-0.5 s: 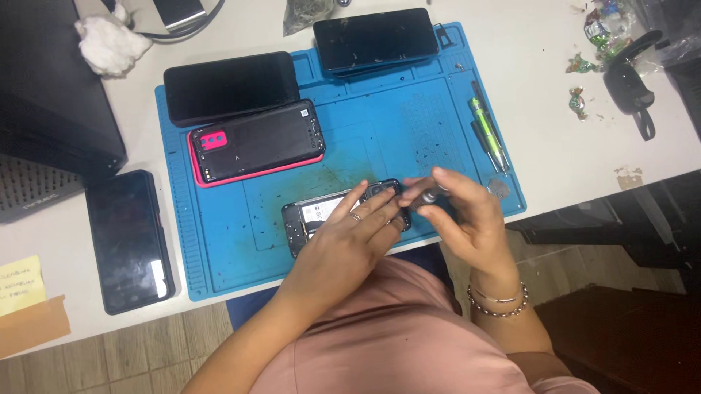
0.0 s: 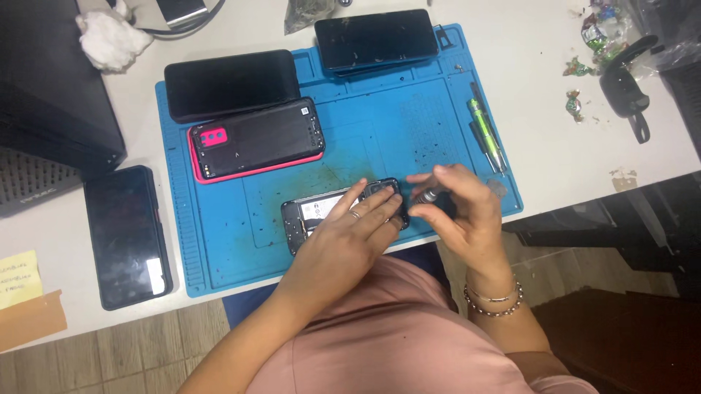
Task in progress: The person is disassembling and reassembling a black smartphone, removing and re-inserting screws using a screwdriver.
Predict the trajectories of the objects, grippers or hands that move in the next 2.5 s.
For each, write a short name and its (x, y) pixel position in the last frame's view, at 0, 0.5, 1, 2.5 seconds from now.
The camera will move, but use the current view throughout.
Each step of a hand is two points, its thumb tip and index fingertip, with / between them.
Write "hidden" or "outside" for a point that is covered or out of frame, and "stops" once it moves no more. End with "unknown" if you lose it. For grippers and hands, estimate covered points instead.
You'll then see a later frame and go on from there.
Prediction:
opened black smartphone: (344, 214) (343, 216) (344, 216) (313, 187)
dark precision screwdriver: (425, 197) (424, 198) (464, 184) hidden
left hand: (394, 230)/(400, 224) (392, 231)/(400, 223) (382, 240)/(393, 200) (299, 233)/(251, 128)
right hand: (413, 209)/(433, 167) (415, 211)/(434, 167) (446, 194)/(500, 152) (355, 242)/(339, 144)

